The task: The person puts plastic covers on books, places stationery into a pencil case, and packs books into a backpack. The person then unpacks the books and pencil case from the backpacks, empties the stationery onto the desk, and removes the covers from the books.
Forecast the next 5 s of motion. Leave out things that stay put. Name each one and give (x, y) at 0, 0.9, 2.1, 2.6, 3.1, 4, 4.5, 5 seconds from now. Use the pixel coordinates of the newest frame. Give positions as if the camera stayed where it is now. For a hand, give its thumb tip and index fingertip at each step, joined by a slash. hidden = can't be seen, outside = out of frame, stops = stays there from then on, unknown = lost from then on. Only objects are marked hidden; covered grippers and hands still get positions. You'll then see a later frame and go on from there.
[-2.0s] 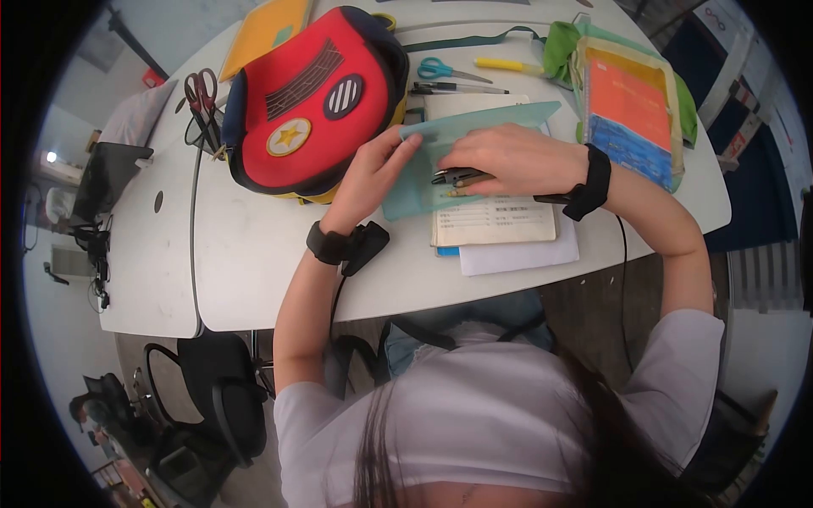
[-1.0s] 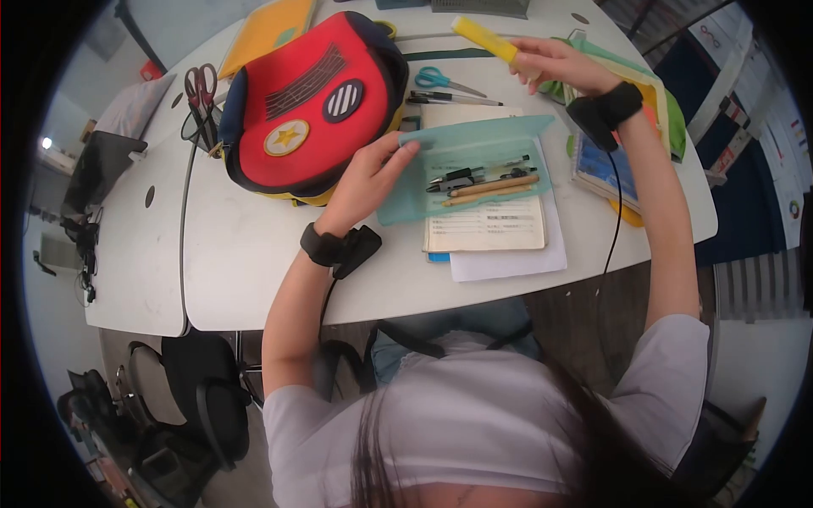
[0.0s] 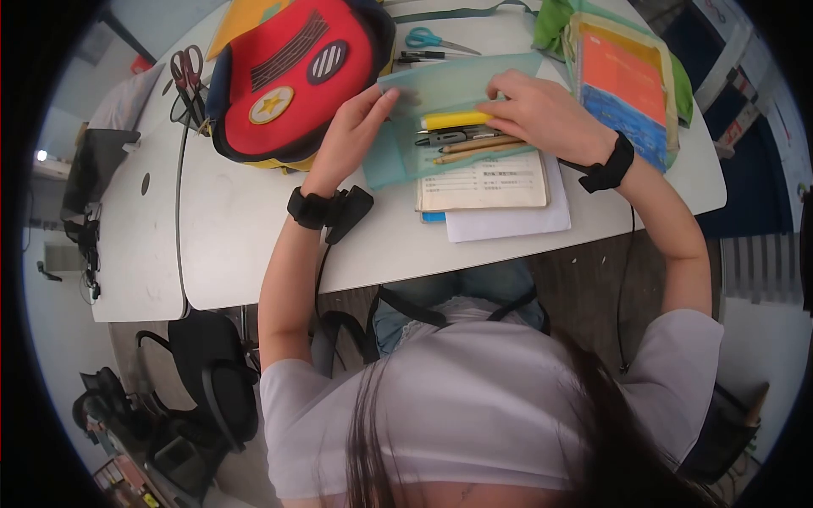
translucent teal pencil case: (452, 121) (451, 121) (456, 122) (455, 123) (453, 129) (461, 143) (526, 54) (626, 69)
blue-handled scissors: (434, 41) (434, 41) (463, 108) (451, 145) (449, 143) hidden hidden hidden
stack of books and papers: (485, 174) (485, 174) (485, 174) (485, 174) (485, 174) (485, 174) (485, 174) (482, 140)
left hand: (394, 94)/(400, 99) (396, 95)/(403, 102) (397, 97)/(399, 108) (396, 96)/(399, 105) (406, 117)/(425, 91) (421, 185)/(451, 124) (416, 128)/(420, 78) (428, 146)/(406, 122)
right hand: (498, 125)/(490, 111) (473, 44)/(478, 38) (529, 129)/(531, 127) (508, 139)/(499, 127) (514, 141)/(502, 130) (504, 157)/(473, 117) (554, 111)/(564, 58) (605, 87)/(626, 62)

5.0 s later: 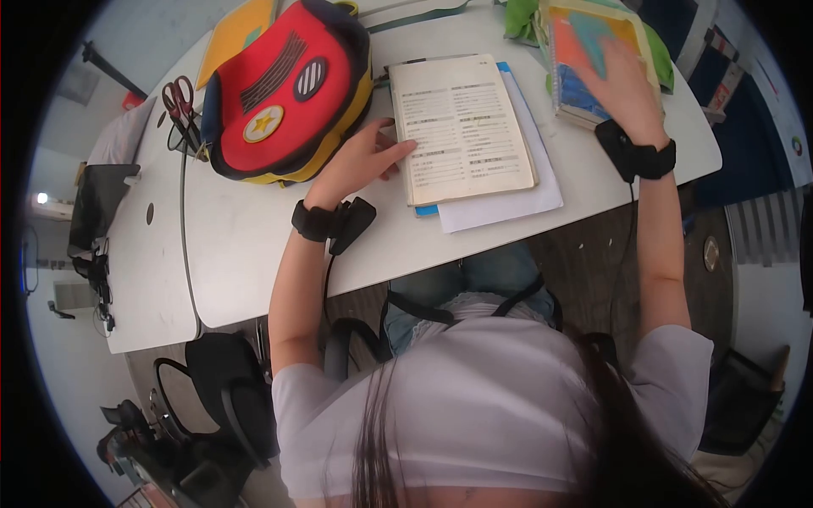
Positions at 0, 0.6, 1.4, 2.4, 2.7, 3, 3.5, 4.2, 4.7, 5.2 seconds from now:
translucent teal pencil case: (594, 42) (612, 64) stops
bunch of black and green pens: (401, 66) (401, 66) (386, 66) (379, 69) (387, 65) (390, 52) (502, 66) (526, 113) (545, 74) (543, 34)
stack of books and papers: (464, 131) (466, 135) (452, 135) (445, 142) (447, 141) (456, 139) (461, 145) (472, 146) (453, 95) (441, 44)
left hand: (412, 144)/(390, 125) (419, 154)/(401, 126) (419, 163)/(399, 147) (422, 178)/(400, 178) (421, 178)/(399, 176) (419, 153)/(398, 128) (412, 129)/(378, 108) (409, 119)/(411, 116) (418, 78)/(397, 46) (405, 56)/(370, 21)
right hand: (576, 62)/(594, 35) (423, 69)/(423, 49) (422, 66)/(426, 55) (422, 66)/(407, 51) (430, 61)/(418, 44) (423, 52)/(423, 46) (490, 47)/(486, 57) (501, 119)/(513, 123) (505, 68)/(515, 71) (495, 44)/(513, 22)

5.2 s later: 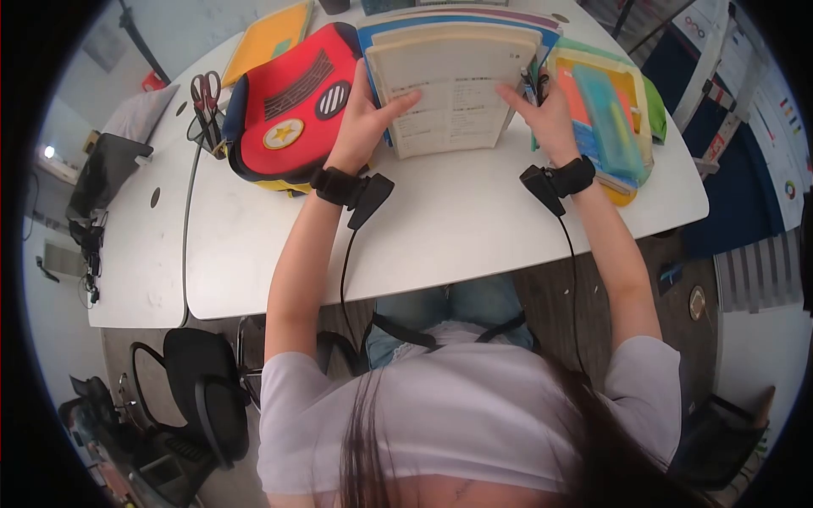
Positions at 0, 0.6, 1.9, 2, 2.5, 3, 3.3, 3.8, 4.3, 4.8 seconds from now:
bunch of black and green pens: (535, 89) (520, 76) (526, 109) (527, 107) (462, 155) (488, 140) (508, 125) (531, 111) (502, 124) (459, 135)
stack of books and papers: (452, 89) (451, 89) (451, 134) stops
left hand: (420, 95)/(395, 59) (437, 79)/(362, 25) (422, 131)/(409, 111) (416, 133)/(397, 113) (402, 128)/(393, 112) (383, 116)/(388, 111) (386, 122)/(390, 115) (389, 125)/(399, 118) (404, 124)/(409, 102) (416, 135)/(416, 116)
right hand: (499, 92)/(518, 72) (489, 80)/(520, 40) (508, 94)/(510, 96) (510, 92)/(508, 96) (444, 185)/(446, 137) (475, 151)/(470, 121) (481, 132)/(494, 137) (503, 105)/(513, 118) (475, 135)/(485, 124) (442, 149)/(447, 114)

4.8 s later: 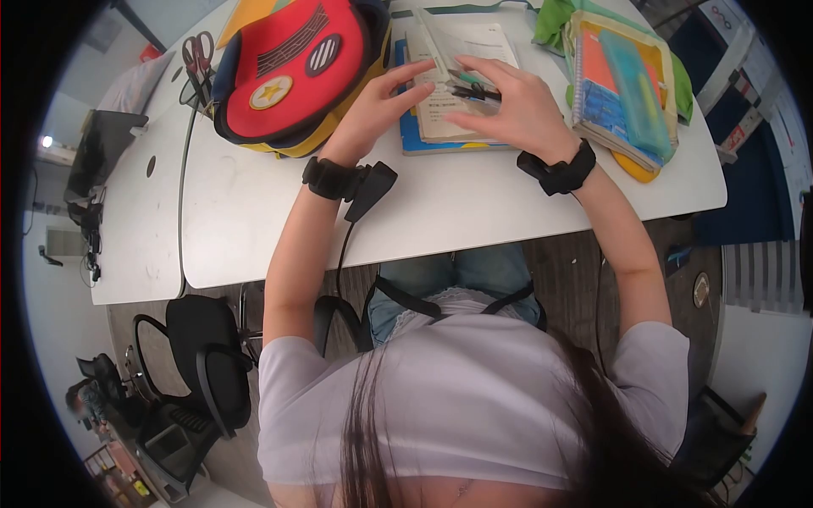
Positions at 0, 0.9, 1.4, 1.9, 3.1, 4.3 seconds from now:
bunch of black and green pens: (478, 89) (485, 106) (562, 49) (515, 65) (544, 68) (568, 57)
stack of books and papers: (465, 89) (469, 86) (472, 87) (471, 85) (467, 87) (468, 53)
left hand: (429, 88)/(428, 67) (408, 63)/(430, 59) (407, 71)/(413, 57) (408, 67)/(421, 58) (433, 92)/(421, 72) (451, 76)/(404, 32)
right hand: (458, 103)/(465, 65) (465, 119)/(469, 83) (532, 42)/(539, 48) (493, 73)/(505, 59) (510, 69)/(515, 75) (524, 52)/(537, 41)

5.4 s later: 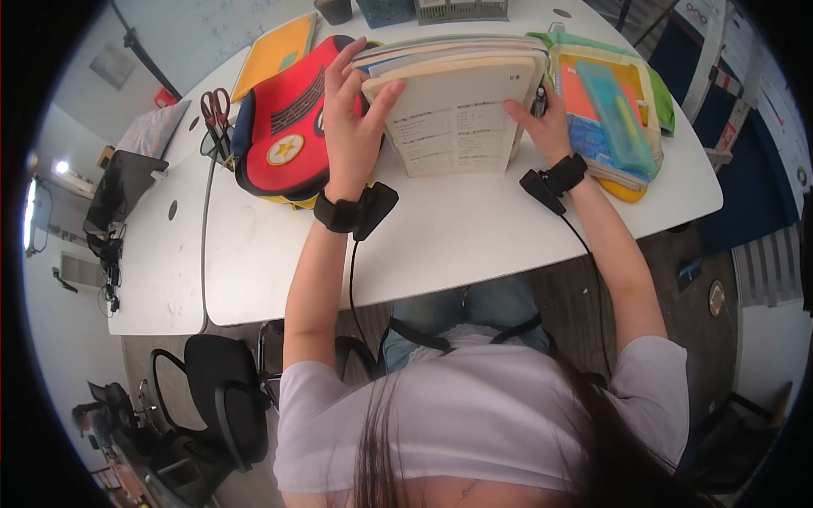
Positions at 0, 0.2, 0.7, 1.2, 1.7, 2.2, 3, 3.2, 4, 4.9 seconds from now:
bunch of black and green pens: (540, 102) (540, 102) (537, 101) (537, 107) (533, 95) (567, 84) (475, 190) (451, 134) (372, 131) (399, 153)
stack of books and papers: (455, 109) (456, 107) (449, 105) (439, 112) (415, 132) (462, 98) (357, 161) (344, 137) (324, 118) (315, 137)
red and yellow backpack: (295, 122) (295, 122) (295, 122) (295, 122) (295, 122) (305, 124) (328, 84) (327, 92) (319, 111) (308, 128)
left hand: (402, 88)/(380, 71) (372, 63)/(379, 54) (370, 87)/(376, 68) (429, 134)/(391, 99) (414, 114)/(393, 100) (278, 186)/(283, 139) (306, 97)/(302, 79) (302, 106)/(299, 86) (271, 83)/(270, 73) (299, 101)/(300, 90)
right hand: (502, 105)/(514, 75) (501, 104)/(512, 84) (500, 102)/(509, 85) (493, 113)/(506, 92) (490, 108)/(487, 88) (535, 79)/(510, 78) (428, 89)/(416, 106) (407, 71)/(402, 81) (352, 100)/(351, 97) (354, 116)/(358, 120)

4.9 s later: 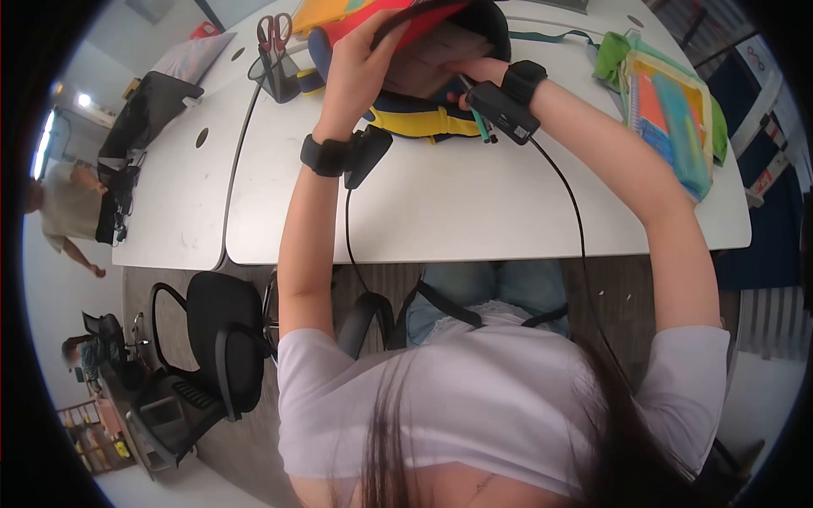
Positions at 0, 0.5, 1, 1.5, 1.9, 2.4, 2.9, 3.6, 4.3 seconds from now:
bunch of black and green pens: (478, 112) (438, 109) (431, 113) (452, 94) hidden hidden hidden hidden hidden
stack of books and papers: (432, 63) (436, 63) (431, 61) (401, 73) (401, 73) (401, 73) hidden hidden hidden
left hand: (400, 29)/(400, 19) (412, 32)/(410, 20) (391, 19)/(387, 13) (367, 11)/(365, 4) (357, 67)/(342, 41) (346, 81)/(347, 97) (353, 84)/(346, 86) (360, 66)/(353, 87) (335, 50)/(340, 74)
right hand: (439, 64)/(439, 69) (430, 68)/(432, 72) (427, 72)/(424, 76) (438, 45)/(436, 52) (422, 28)/(413, 30) (430, 84)/(421, 90) (356, 101)/(351, 82) (351, 102)/(356, 96) (432, 146)/(441, 138)

